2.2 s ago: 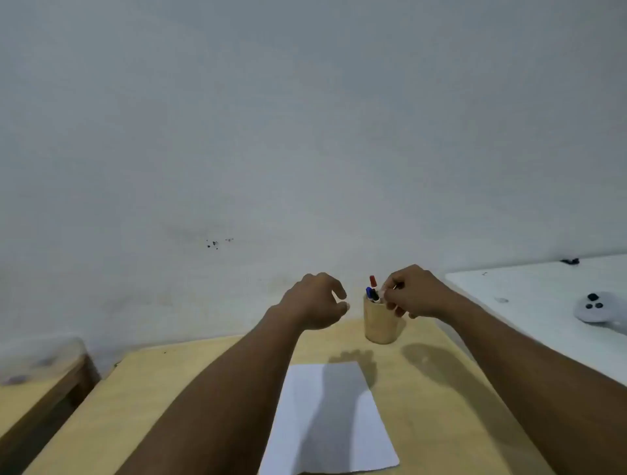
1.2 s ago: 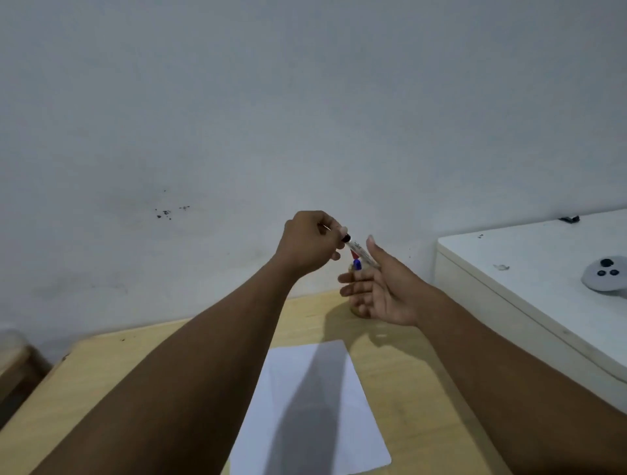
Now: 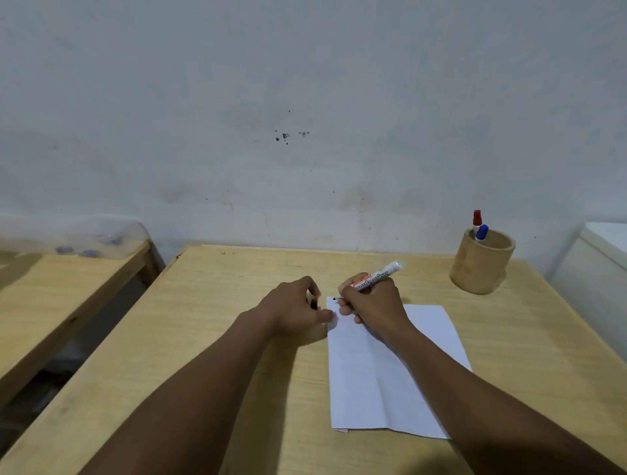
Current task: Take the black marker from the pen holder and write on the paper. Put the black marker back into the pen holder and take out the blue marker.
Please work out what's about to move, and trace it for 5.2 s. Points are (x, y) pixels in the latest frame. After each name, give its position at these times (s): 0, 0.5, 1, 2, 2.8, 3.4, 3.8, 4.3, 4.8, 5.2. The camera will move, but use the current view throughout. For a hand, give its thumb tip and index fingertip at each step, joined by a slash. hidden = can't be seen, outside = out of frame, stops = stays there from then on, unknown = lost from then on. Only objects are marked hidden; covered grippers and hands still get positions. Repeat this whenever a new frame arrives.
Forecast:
black marker: (370, 280) (361, 285) (404, 263) (521, 219) (493, 236) (482, 239) stops
blue marker: (480, 238) (480, 238) (480, 238) (480, 238) (480, 238) (487, 237) (461, 203) (395, 236) (371, 281) (364, 284)
black marker cap: (313, 304) (314, 305) (316, 308) (468, 217) (494, 226) (482, 229) stops
blue marker cap: (482, 232) (482, 232) (482, 232) (482, 232) (482, 232) (463, 206) (447, 185) (303, 264) (307, 301) (307, 304)
left hand: (335, 317)/(319, 301) (339, 326)/(317, 297) (317, 302)/(313, 304) (467, 212)/(463, 222) (490, 215)/(486, 208) (488, 224)/(484, 226) (445, 171)/(436, 186) (298, 255)/(292, 270) (327, 311)/(308, 304) (340, 323)/(313, 299)
right hand: (344, 290)/(342, 292) (334, 294)/(337, 296) (369, 261)/(372, 267) (490, 206)/(483, 217) (534, 220)/(529, 242) (516, 239)/(509, 251) (476, 178)/(429, 221) (374, 237)/(367, 239) (344, 292)/(344, 295) (337, 293)/(341, 296)

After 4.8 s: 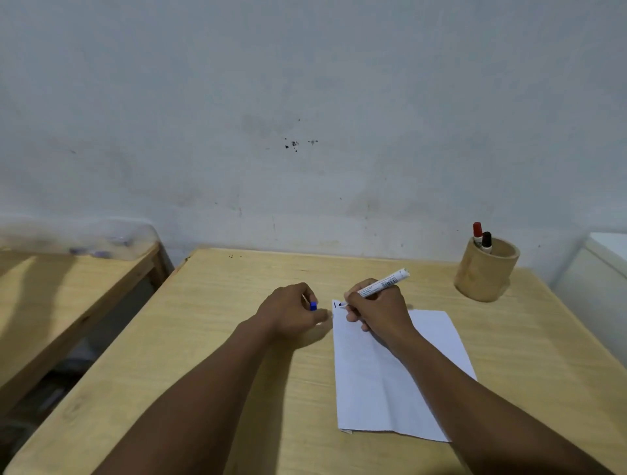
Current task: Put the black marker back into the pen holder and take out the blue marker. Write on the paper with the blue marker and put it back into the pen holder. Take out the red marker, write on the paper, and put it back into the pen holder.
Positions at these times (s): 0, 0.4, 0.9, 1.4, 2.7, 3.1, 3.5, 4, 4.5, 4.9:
blue marker: (376, 287) (369, 290) (413, 268) (488, 231) (488, 247) stops
red marker: (477, 238) (477, 238) (477, 238) hidden (480, 230) (489, 226) (435, 210) (369, 251) (375, 278) (376, 288)
blue marker cap: (312, 306) (313, 308) (310, 284) (424, 225) (488, 239) stops
red marker cap: (477, 229) (477, 229) (477, 229) hidden hidden hidden (421, 193) (330, 251) (319, 278) (311, 295)
left hand: (332, 315)/(314, 308) (345, 327)/(318, 303) (318, 291)/(313, 296) (424, 220)/(423, 231) (479, 214)/(474, 220) (478, 197)/(477, 205) (408, 183)/(418, 193) (326, 248)/(328, 257) (321, 309)/(320, 311) (309, 301)/(305, 301)
right hand: (349, 297)/(349, 300) (342, 298)/(346, 301) (378, 265)/(379, 270) (455, 226)/(453, 228) (531, 235)/(523, 250) (516, 228)/(507, 241) (446, 190)/(415, 224) (343, 236)/(347, 250) (352, 282)/(352, 285) (360, 292)/(350, 295)

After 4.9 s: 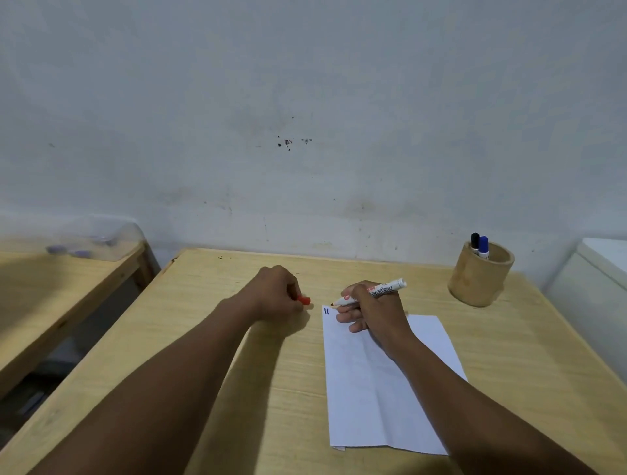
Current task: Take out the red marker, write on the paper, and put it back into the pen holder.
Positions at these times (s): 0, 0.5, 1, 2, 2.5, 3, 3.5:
red marker: (370, 293) (368, 294) (368, 295) (369, 294) (465, 236) (520, 231) (490, 216)
red marker cap: (304, 300) (297, 306) hidden hidden (371, 221) (457, 225) hidden
left hand: (301, 305)/(297, 305) (289, 302)/(290, 296) (312, 320)/(305, 305) (318, 323)/(305, 306) (371, 216)/(373, 226) (464, 223)/(461, 233) (460, 204)/(456, 211)
right hand: (354, 296)/(344, 300) (354, 296)/(345, 299) (348, 300)/(346, 302) (347, 299)/(349, 302) (435, 225)/(433, 231) (483, 216)/(473, 227) (508, 194)/(493, 238)

